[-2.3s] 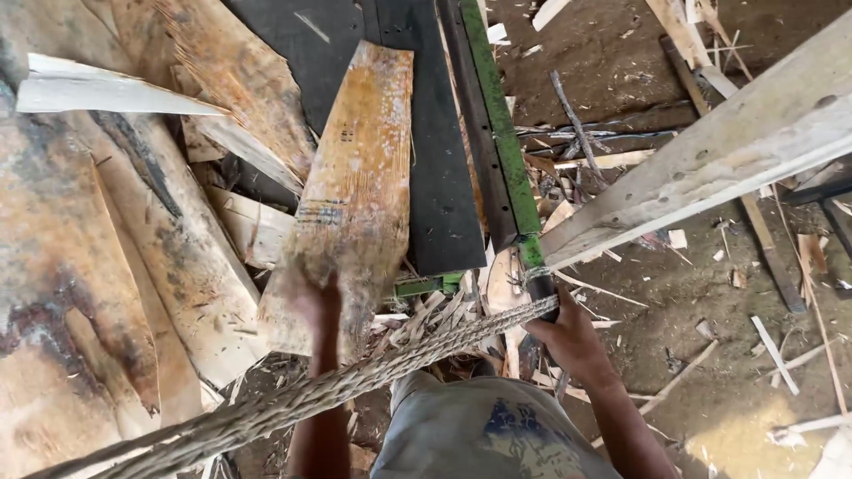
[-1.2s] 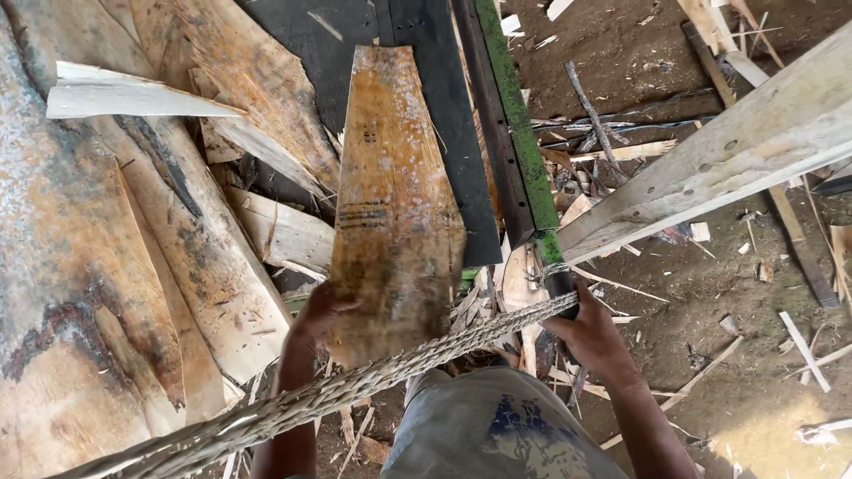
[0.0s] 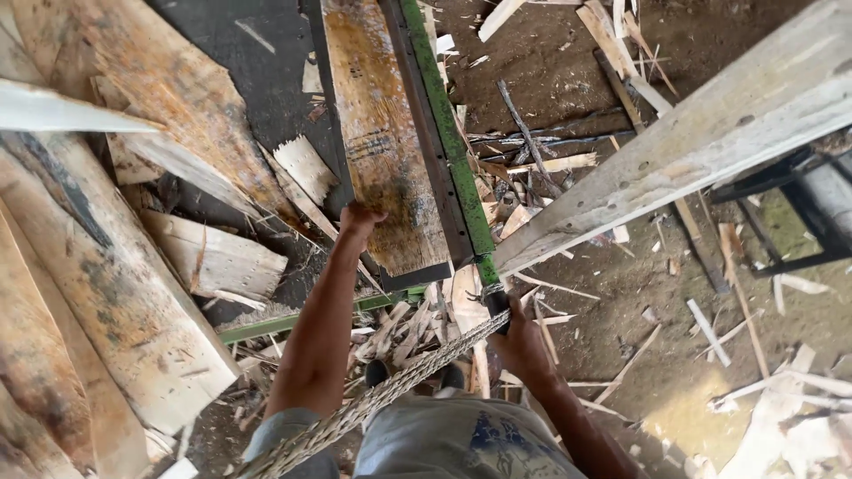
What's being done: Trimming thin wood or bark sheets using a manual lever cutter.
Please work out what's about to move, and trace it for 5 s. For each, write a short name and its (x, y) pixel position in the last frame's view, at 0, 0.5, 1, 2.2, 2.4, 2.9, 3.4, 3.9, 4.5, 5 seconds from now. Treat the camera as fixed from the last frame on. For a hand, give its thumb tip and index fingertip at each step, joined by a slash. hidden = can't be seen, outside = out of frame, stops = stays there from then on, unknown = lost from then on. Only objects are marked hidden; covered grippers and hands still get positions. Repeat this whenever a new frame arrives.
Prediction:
large mottled orange veneer sheet: (381, 140) (391, 130) (365, 145) (365, 128) (370, 120) (385, 109) (386, 110) (351, 122) (337, 117) (337, 117)
green cutter lever with blade: (450, 146) (477, 141) (438, 141) (422, 134) (436, 130) (478, 133) (466, 129) (400, 117) (418, 103) (405, 108)
left hand: (387, 213)/(370, 207) (384, 209)/(375, 207) (376, 222)/(364, 229) (381, 202)/(363, 206) (384, 197)/(367, 196) (386, 193)/(368, 200) (398, 193)/(344, 158) (393, 197)/(382, 168) (492, 247)/(504, 231) (559, 296)/(529, 294)
right hand: (494, 333)/(504, 297) (495, 334)/(506, 295) (489, 328)/(497, 289) (480, 322)/(489, 288) (486, 321)/(496, 288) (488, 322)/(500, 290) (491, 325)/(501, 290) (480, 312)/(491, 285) (487, 307)/(497, 289) (528, 304)/(530, 287)

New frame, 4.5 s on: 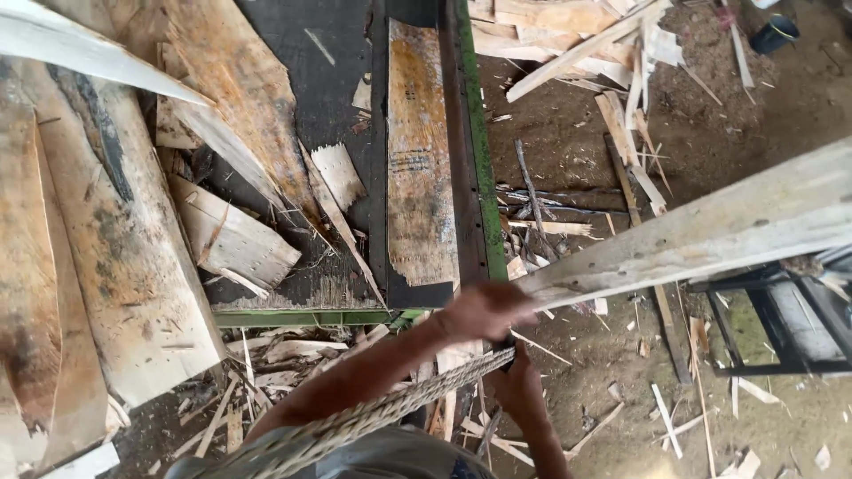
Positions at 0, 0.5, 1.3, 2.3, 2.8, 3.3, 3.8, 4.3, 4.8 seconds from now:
large mottled orange veneer sheet: (419, 153) (419, 153) (425, 158) (414, 173) (407, 180) (391, 217) (247, 242) (255, 226) (286, 228)
green cutter lever with blade: (482, 166) (476, 168) (472, 175) (486, 188) (483, 188) (483, 188) (466, 196) (462, 211) (483, 216)
left hand: (511, 309)/(526, 296) (564, 369)/(533, 362) (432, 258)/(379, 236) (393, 230)/(377, 227) (377, 248)/(377, 256) (374, 242)/(378, 240) (286, 253)/(287, 249) (320, 239)/(321, 239) (339, 239)/(333, 244)
right hand: (490, 368)/(502, 351) (535, 371)/(538, 355) (476, 393)/(486, 376) (511, 366)/(487, 352) (422, 334)/(413, 331) (467, 365)/(467, 365) (501, 352)/(497, 313) (480, 381)/(494, 342) (504, 378)/(517, 349)

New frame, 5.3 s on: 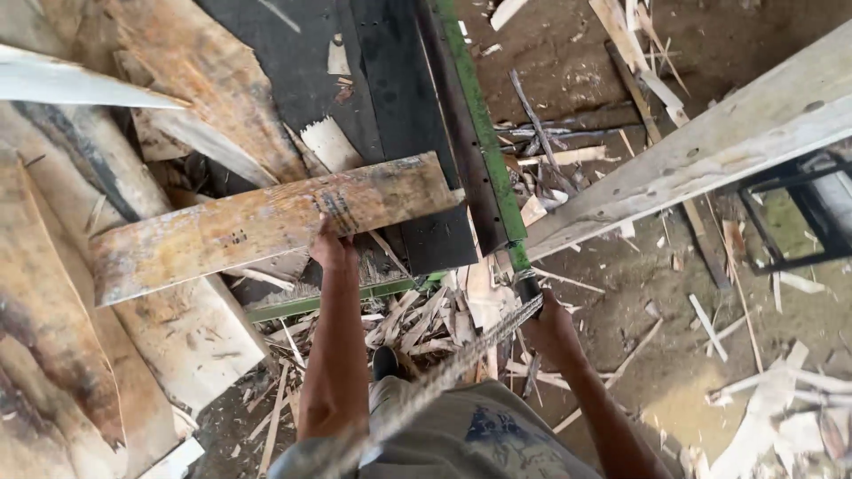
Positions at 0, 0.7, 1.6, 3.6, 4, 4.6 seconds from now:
large mottled orange veneer sheet: (273, 224) (257, 260) outside hidden hidden hidden
green cutter lever with blade: (482, 146) (493, 157) (493, 157) hidden (501, 121) (582, 125)
tapered mottled veneer piece: hidden hidden hidden (453, 137) (510, 122) (393, 100)
left hand: (325, 214)/(332, 215) (320, 253)/(326, 270) (119, 374)/(125, 362) unknown
right hand: (525, 313)/(533, 288) (555, 312)/(542, 280) (223, 388)/(228, 351) (474, 184)/(478, 187) (541, 165)/(544, 166) (503, 198)/(499, 184)

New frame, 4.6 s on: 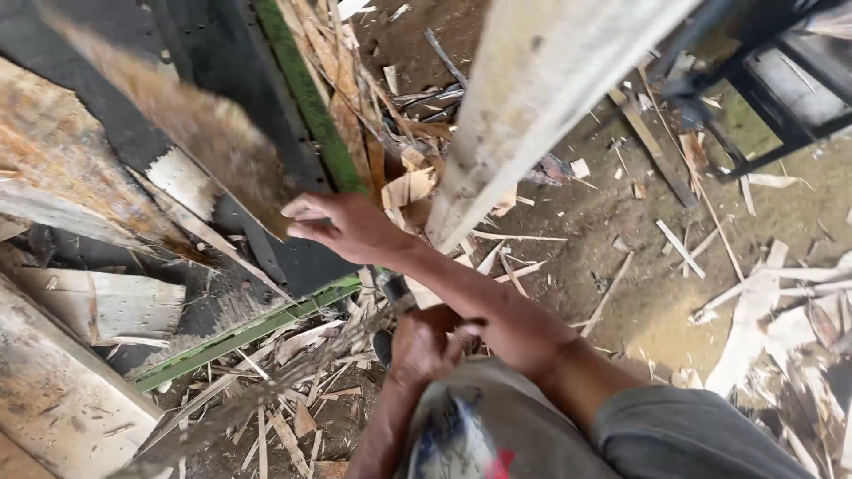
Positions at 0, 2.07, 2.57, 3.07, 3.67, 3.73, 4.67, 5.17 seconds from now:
green cutter lever with blade: (319, 126) hidden hidden (264, 94) (264, 94) (264, 94) (264, 94) (249, 89)
tapered mottled veneer piece: (193, 126) (240, 236) (240, 236) (240, 236) (240, 236) (240, 236) (240, 236) (263, 149)
pale tan veneer strip: hidden hidden hidden (446, 206) (396, 197) (405, 198) outside outside
right hand: (295, 225)/(291, 208) (465, 192)/(462, 180) (413, 204)/(405, 191) (491, 210)/(486, 204) (529, 244)/(535, 222) (548, 256)/(557, 229) (406, 213)/(404, 194) (418, 301)/(429, 238)

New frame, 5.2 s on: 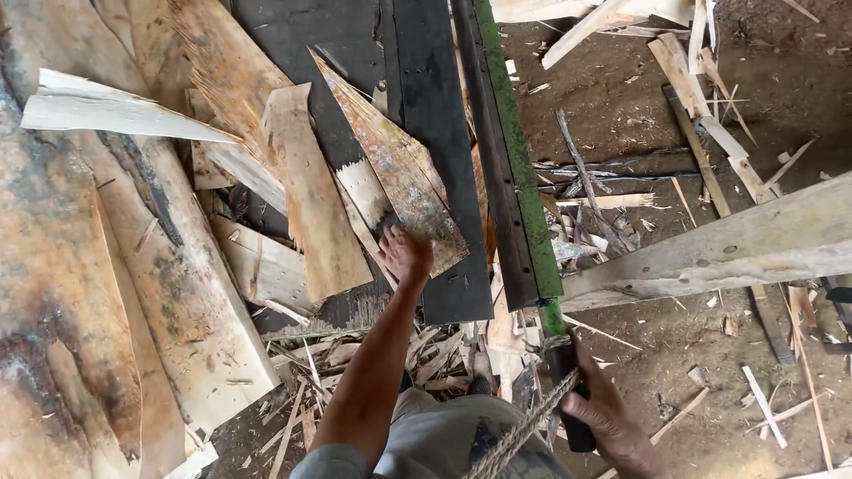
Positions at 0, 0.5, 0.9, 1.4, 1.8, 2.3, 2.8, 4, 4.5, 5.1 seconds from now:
green cutter lever with blade: (522, 186) (511, 179) (519, 190) (509, 192) (537, 179) (506, 178) (510, 183) (518, 191) (515, 186) (504, 200)
tapered mottled veneer piece: (399, 173) (417, 191) (418, 199) (411, 227) (412, 221) (392, 223) (400, 229) (394, 214) (438, 197) (453, 184)
left hand: (428, 237)/(402, 232) (410, 252)/(398, 224) (384, 262)/(383, 237) (323, 212)/(352, 204) (331, 196)/(363, 189) (338, 224)/(350, 210) (337, 172)/(349, 153) (424, 286)/(411, 249) (435, 252)/(430, 227) (449, 235)/(442, 209)
right hand: (572, 390)/(571, 326) (534, 395)/(559, 330) (534, 388)/(566, 329) (534, 385)/(559, 328) (565, 373)/(583, 322) (528, 372)/(542, 349) (524, 371)/(549, 339) (527, 373)/(546, 353) (530, 372)/(554, 336) (524, 375)/(542, 344)

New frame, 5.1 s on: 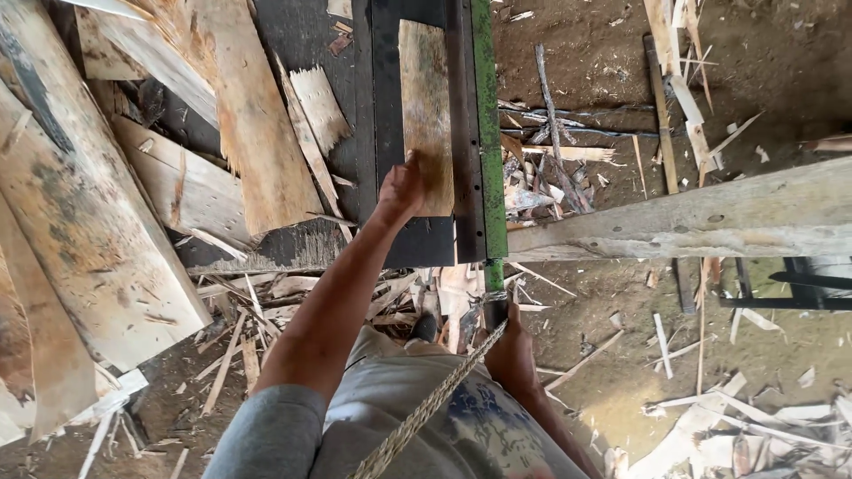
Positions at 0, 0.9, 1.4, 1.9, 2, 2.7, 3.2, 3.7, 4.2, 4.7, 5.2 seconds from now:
green cutter lever with blade: (485, 140) (509, 137) (476, 135) (475, 131) (477, 130) (471, 138) (486, 138) (480, 130) (490, 142) (490, 173) (490, 173)
tapered mottled veneer piece: (427, 120) (433, 121) (427, 120) (423, 115) (424, 118) (422, 107) (421, 119) (405, 115) (409, 106) (397, 203) (358, 203)
small pointed wood sliver: hidden hidden hidden hidden hidden hidden hidden hidden hidden (434, 242) (407, 260)
left hand: (418, 176)/(412, 146) (417, 178)/(409, 146) (418, 187)/(411, 149) (419, 177)/(415, 170) (422, 176)/(414, 170) (418, 172)/(410, 174) (419, 176)/(409, 182) (415, 175)/(403, 179) (411, 184)/(401, 179) (372, 279)/(378, 270) (350, 292)/(361, 275)
right hand: (484, 330)/(505, 300) (519, 333)/(534, 306) (475, 329)/(482, 312) (485, 326)/(494, 301) (481, 322)/(496, 304) (469, 323)/(484, 304) (491, 328)/(498, 320) (477, 321)/(492, 306) (482, 325)/(501, 303) (435, 282)/(435, 266) (394, 276)/(395, 273)

